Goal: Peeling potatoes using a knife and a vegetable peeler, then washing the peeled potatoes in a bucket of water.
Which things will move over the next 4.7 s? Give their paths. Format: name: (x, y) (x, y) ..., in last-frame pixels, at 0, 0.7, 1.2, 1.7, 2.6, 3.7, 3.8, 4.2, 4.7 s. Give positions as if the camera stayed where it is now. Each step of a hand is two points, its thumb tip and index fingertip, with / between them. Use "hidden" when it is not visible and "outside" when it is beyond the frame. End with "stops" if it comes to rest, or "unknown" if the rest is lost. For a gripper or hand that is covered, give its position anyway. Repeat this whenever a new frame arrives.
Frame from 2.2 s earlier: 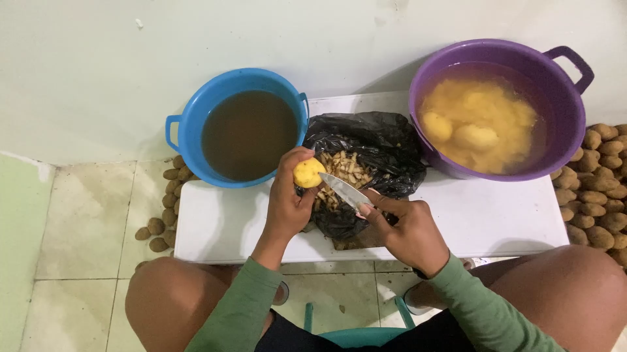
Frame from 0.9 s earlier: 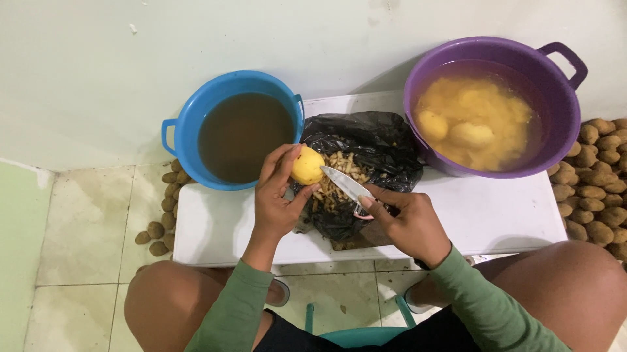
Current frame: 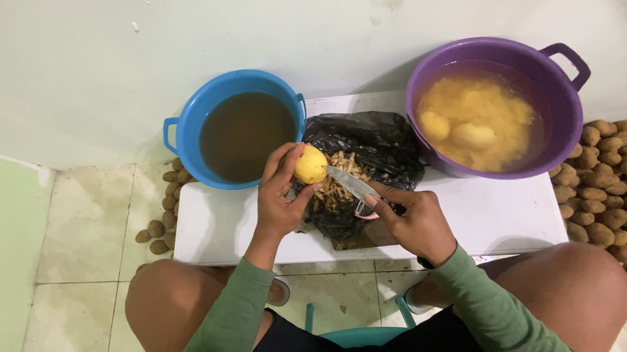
peeled yellow potato: (311, 164) (313, 170) (314, 172) (313, 171) (313, 171) (312, 176) (314, 172) (314, 177) (313, 181)
steel knife: (365, 193) (365, 191) (365, 192) (367, 194) (366, 178) (375, 180) (360, 193) (365, 186) (363, 195)
left hand: (319, 183)/(299, 146) (324, 188)/(306, 148) (323, 191)/(307, 152) (321, 187)/(306, 152) (324, 187)/(305, 151) (323, 193)/(305, 150) (323, 191)/(305, 147) (321, 197)/(307, 145) (328, 194)/(315, 155)
right hand: (374, 201)/(370, 191) (375, 201)/(371, 186) (371, 202)/(369, 198) (371, 203)/(370, 195) (374, 188)/(373, 173) (379, 189)/(375, 178) (369, 197)/(363, 191) (371, 194)/(365, 178) (371, 198)/(367, 186)

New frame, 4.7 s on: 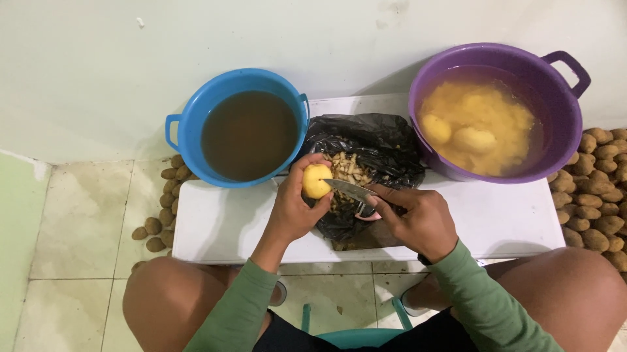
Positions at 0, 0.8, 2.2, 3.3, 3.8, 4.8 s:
steel knife: (365, 196) (364, 198) (359, 202) (361, 194) (377, 182) (367, 190)
left hand: (331, 194)/(319, 155) (328, 189)/(320, 151) (325, 182)/(305, 156) (327, 180)/(305, 152) (329, 188)/(303, 147) (329, 190)/(310, 145)
right hand: (373, 199)/(369, 187) (375, 204)/(372, 192) (360, 206)/(359, 197) (362, 198)/(362, 191) (386, 187)/(380, 177) (376, 195)/(369, 183)

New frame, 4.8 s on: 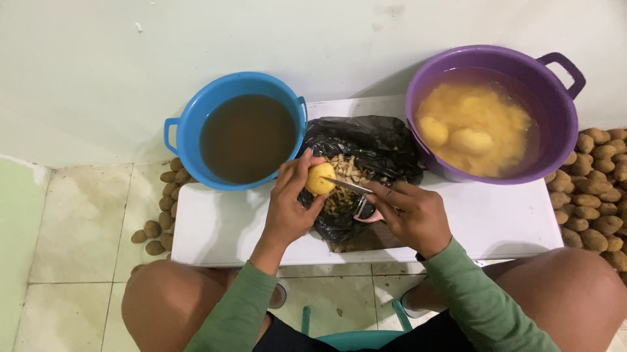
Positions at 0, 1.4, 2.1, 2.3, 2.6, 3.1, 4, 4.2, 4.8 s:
peeled yellow potato: (319, 178) (314, 173) (341, 199) (349, 208) (360, 194) (352, 198) (351, 201) (351, 201) (381, 172)
steel knife: (364, 192) (393, 174) (394, 188) stops
left hand: (326, 192)/(307, 147) (304, 180)/(290, 146) (351, 214)/(325, 155) (357, 221)/(336, 161) (324, 217)/(316, 229) (318, 236)/(309, 245) (313, 236)/(317, 254) (319, 236)/(317, 254) (323, 221)/(310, 241)
right hand: (373, 197)/(366, 184) (398, 184)/(394, 172) (347, 224)/(349, 179) (349, 222)/(344, 187) (358, 212)/(359, 175) (352, 215)/(353, 179) (350, 216)/(349, 181) (350, 217)/(350, 181) (376, 189)/(380, 151)

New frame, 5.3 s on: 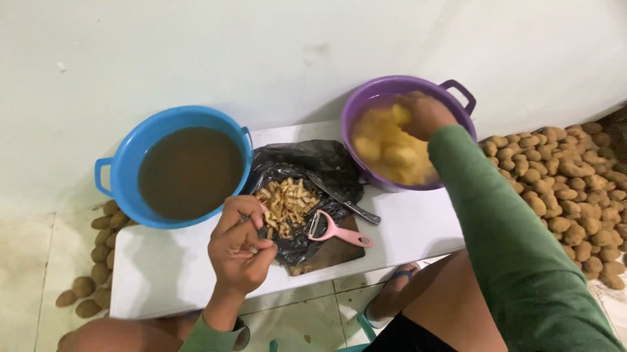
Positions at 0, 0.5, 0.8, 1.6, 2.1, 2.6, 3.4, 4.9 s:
peeled yellow potato: (402, 113) (377, 119) (369, 118) stops
left hand: (267, 238)/(249, 254) (265, 237)/(249, 247) (268, 227)/(250, 246) (277, 213)/(245, 241) (275, 204)/(284, 244) (282, 210)/(271, 248) (294, 225)/(284, 240) (247, 237)/(243, 218)
right hand: (399, 126)/(395, 99) (386, 123)/(364, 107) (389, 121)/(391, 114) (407, 112)/(401, 107) (373, 147)/(369, 131) (293, 233)/(285, 209) (288, 236)/(280, 233) (289, 219)/(286, 213)

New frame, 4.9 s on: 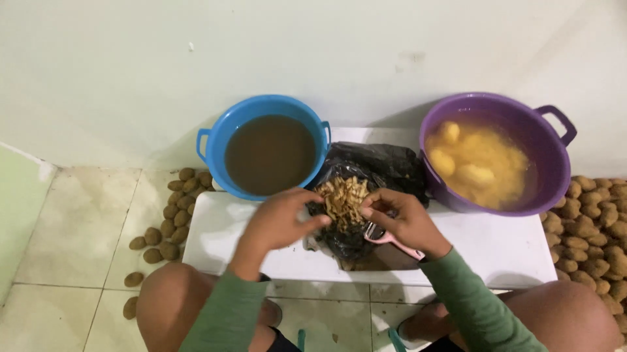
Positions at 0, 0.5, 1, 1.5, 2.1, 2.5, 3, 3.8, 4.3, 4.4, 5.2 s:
brown unpeeled potato: hidden hidden hidden hidden hidden hidden (275, 144) (276, 162) (276, 162) (276, 160) (276, 170)
left hand: (325, 222)/(320, 204) (221, 156)/(220, 145) (231, 150)/(234, 142) (227, 156)/(230, 139) (262, 176)/(262, 182) (264, 180)/(266, 186) (271, 163)/(260, 145) (281, 172)/(273, 153) (279, 172)/(273, 159) (279, 173)/(272, 159) (268, 175)/(263, 164)
right hand: (363, 214)/(360, 208) (289, 130)/(282, 115) (280, 147)/(286, 148) (252, 171)/(237, 143) (291, 149)/(296, 157) (285, 148)/(289, 158) (276, 157)/(266, 127) (270, 153)/(272, 148) (275, 151)/(279, 155) (282, 142)/(289, 157) (289, 175)/(293, 178)

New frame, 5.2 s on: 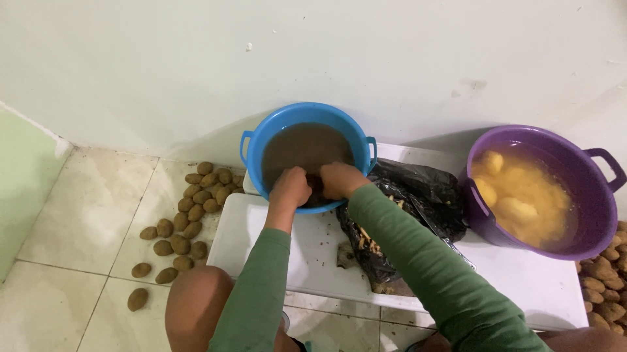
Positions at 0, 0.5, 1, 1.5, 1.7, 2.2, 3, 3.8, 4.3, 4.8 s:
brown unpeeled potato: (315, 183) (311, 171) (311, 166) (307, 162) (306, 168) (313, 157) (309, 164) (315, 151) (318, 155) (312, 160)
left hand: (307, 187)/(302, 175) (311, 170)/(303, 157) (304, 148)/(306, 148) (314, 166)/(307, 147) (291, 146)/(300, 145) (305, 146)/(310, 143) (298, 143)/(300, 143) (318, 162)/(309, 137) (316, 151)/(311, 141) (296, 150)/(296, 153)
right hand: (326, 189)/(329, 192) (308, 174)/(311, 174) (307, 146)/(305, 165) (314, 147)/(315, 147) (303, 149)/(304, 144) (326, 138)/(318, 151) (310, 162)/(309, 144) (316, 149)/(317, 139) (320, 140)/(312, 149) (302, 168)/(313, 143)

